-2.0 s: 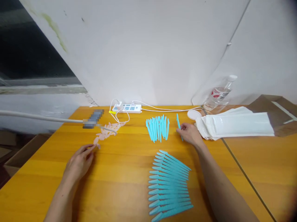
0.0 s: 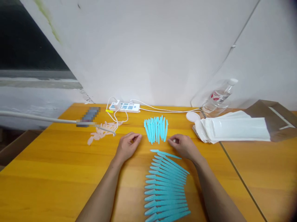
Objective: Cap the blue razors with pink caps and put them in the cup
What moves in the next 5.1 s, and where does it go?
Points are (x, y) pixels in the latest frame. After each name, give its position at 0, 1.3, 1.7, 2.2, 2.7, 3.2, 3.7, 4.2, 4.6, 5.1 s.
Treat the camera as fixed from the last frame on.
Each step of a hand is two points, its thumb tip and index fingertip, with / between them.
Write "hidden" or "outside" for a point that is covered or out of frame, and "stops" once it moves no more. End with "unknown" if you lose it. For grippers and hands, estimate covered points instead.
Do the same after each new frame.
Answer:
blue razor: hidden (169, 134) (165, 141) (164, 141) (163, 143) (162, 146) (165, 151) (165, 157) stops
pink cap: hidden (95, 141) (100, 142) (150, 158) (145, 141) (154, 145) (155, 150) (154, 156) stops
left hand: (141, 137)/(142, 139) (96, 142)/(94, 143) (101, 144)/(101, 139) (142, 161)/(147, 156) (143, 143)/(144, 142) (152, 145)/(154, 144) (154, 153)/(158, 148) (150, 150)/(153, 149) (113, 133)/(112, 131) (105, 136)/(105, 135)
right hand: (169, 140)/(170, 144) (172, 137)/(172, 138) (168, 141)/(168, 143) (166, 142)/(166, 145) (165, 143)/(166, 147) (164, 146)/(164, 150) (172, 156)/(168, 154) (171, 152)/(170, 155) (162, 131)/(165, 134) (170, 136)/(169, 138)

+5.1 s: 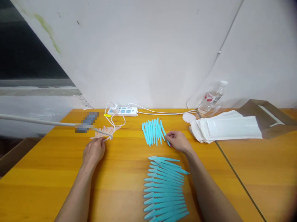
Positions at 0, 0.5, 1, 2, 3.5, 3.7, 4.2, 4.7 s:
blue razor: (165, 133) (161, 144) (160, 145) (161, 143) (157, 142) (157, 142) (157, 143) (160, 151)
pink cap: (105, 139) (142, 141) (143, 142) (142, 137) (143, 140) (143, 140) (145, 142) (147, 148)
left hand: (103, 141)/(104, 140) (142, 141)/(142, 140) (140, 143)/(142, 141) (140, 139)/(141, 137) (140, 141)/(140, 140) (141, 141)/(141, 140) (141, 143)/(141, 142) (145, 149)/(145, 149)
right hand: (167, 137)/(166, 140) (166, 144)/(162, 143) (165, 139)/(163, 137) (164, 142)/(167, 145) (163, 140)/(164, 145) (162, 140)/(165, 146) (163, 141)/(165, 146) (168, 135)/(170, 141)

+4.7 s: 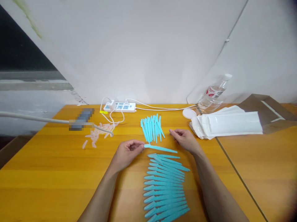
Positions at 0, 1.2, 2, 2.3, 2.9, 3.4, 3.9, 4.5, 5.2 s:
blue razor: hidden (165, 136) (161, 141) (161, 139) (158, 144) (164, 170) (166, 183) stops
blue razor: hidden (165, 127) (165, 127) (165, 127) (165, 127) (165, 127) (168, 124) (162, 143) (159, 141)
pink cap: hidden (106, 144) (141, 131) (142, 133) (149, 143) (154, 166) hidden hidden hidden
pink cap: hidden hidden hidden hidden (87, 145) (87, 145) (86, 144) (146, 137) (146, 139)
left hand: (145, 147)/(145, 146) (105, 148)/(105, 147) (140, 135)/(141, 130) (141, 135)/(141, 136) (145, 144)/(146, 145) (152, 165)/(154, 169) (89, 143)/(82, 142) (143, 136)/(141, 134) (143, 138)/(142, 137)
right hand: (169, 132)/(171, 138) (166, 136)/(162, 134) (162, 142)/(158, 139) (163, 142)/(158, 140) (160, 146)/(155, 144) (168, 133)/(170, 130) (170, 129)/(169, 131) (164, 145)/(164, 148) (162, 144)/(157, 141)

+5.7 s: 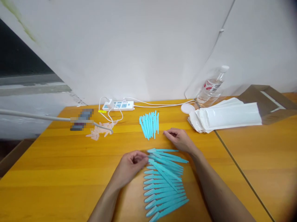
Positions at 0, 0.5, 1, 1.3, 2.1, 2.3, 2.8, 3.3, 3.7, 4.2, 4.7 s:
blue razor: hidden (158, 123) (163, 122) (166, 122) (163, 134) (158, 136) (157, 137) (157, 139) (159, 151) hidden hidden
pink cap: hidden hidden (100, 139) (100, 135) (140, 135) (144, 135) (144, 136) (147, 138) (148, 149) hidden hidden
left hand: (148, 158)/(147, 158) (119, 149)/(118, 147) (101, 140)/(98, 139) (100, 136)/(98, 137) (139, 135)/(135, 135) (142, 134)/(139, 136) (141, 136)/(138, 137) (142, 137)/(139, 139) (145, 147)/(142, 150) (132, 161)/(131, 159) (97, 140)/(95, 139)
right hand: (164, 132)/(164, 138) (161, 128)/(164, 128) (163, 126)/(166, 129) (170, 131)/(170, 132) (165, 135)/(162, 135) (162, 137)/(162, 142) (161, 139)/(160, 142) (161, 140)/(160, 143) (161, 136)/(160, 139) (155, 127)/(157, 129) (162, 131)/(162, 131)

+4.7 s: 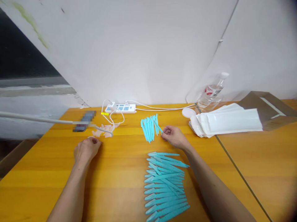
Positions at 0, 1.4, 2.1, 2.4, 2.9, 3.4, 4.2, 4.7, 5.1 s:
blue razor: (159, 128) (162, 161) hidden hidden hidden hidden hidden hidden hidden
blue razor: hidden (157, 124) (160, 123) (165, 121) (161, 139) (160, 139) (159, 140) (157, 140) (158, 150)
pink cap: (97, 139) (151, 158) hidden hidden hidden hidden hidden hidden hidden
pink cap: hidden hidden (105, 137) (110, 136) (143, 136) (143, 137) (150, 139) (150, 141) (149, 149)
left hand: (100, 142)/(97, 140) (147, 157)/(147, 157) (108, 139)/(106, 138) (110, 138)/(109, 139) (144, 138)/(144, 133) (142, 139)/(143, 136) (149, 142)/(149, 138) (149, 143)/(149, 140) (152, 150)/(152, 149)
right hand: (163, 135)/(163, 135) (168, 136)/(167, 136) (159, 123)/(161, 124) (167, 126)/(166, 125) (163, 140)/(159, 137) (162, 142)/(158, 138) (162, 142)/(158, 140) (162, 142)/(158, 141) (162, 143)/(159, 143)

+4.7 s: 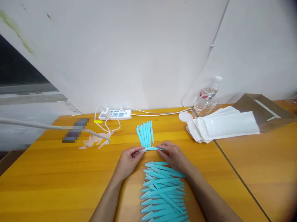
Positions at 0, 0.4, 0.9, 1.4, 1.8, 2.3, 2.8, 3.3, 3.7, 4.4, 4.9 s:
blue razor: (154, 149) (155, 160) hidden hidden hidden hidden hidden hidden hidden hidden hidden
blue razor: (152, 132) (152, 132) (152, 132) (153, 130) (161, 132) (158, 153) (156, 157) (163, 193) hidden hidden hidden
blue razor: hidden hidden hidden hidden hidden hidden hidden (150, 135) (149, 137) (156, 149) (157, 153)
pink cap: (146, 149) (145, 160) hidden hidden hidden hidden hidden hidden hidden hidden hidden
pink cap: hidden hidden hidden hidden (104, 145) (140, 150) (148, 156) (150, 191) hidden hidden hidden
pink cap: hidden hidden hidden hidden hidden hidden hidden hidden hidden (135, 148) (147, 152)
left hand: (145, 153)/(146, 149) (148, 161)/(149, 159) (162, 210)/(165, 179) (159, 207)/(158, 175) (103, 146)/(103, 147) (137, 151)/(136, 150) (147, 156)/(147, 155) (148, 192)/(149, 195) (120, 166)/(119, 164) (133, 148)/(132, 147) (144, 153)/(142, 153)
right hand: (159, 151)/(154, 149) (159, 151)/(156, 152) (161, 139)/(161, 140) (153, 131)/(156, 132) (165, 136)/(166, 137) (159, 154)/(159, 155) (157, 158)/(157, 160) (160, 138)/(162, 141) (150, 137)/(153, 142) (162, 151)/(161, 154) (159, 154)/(158, 157)

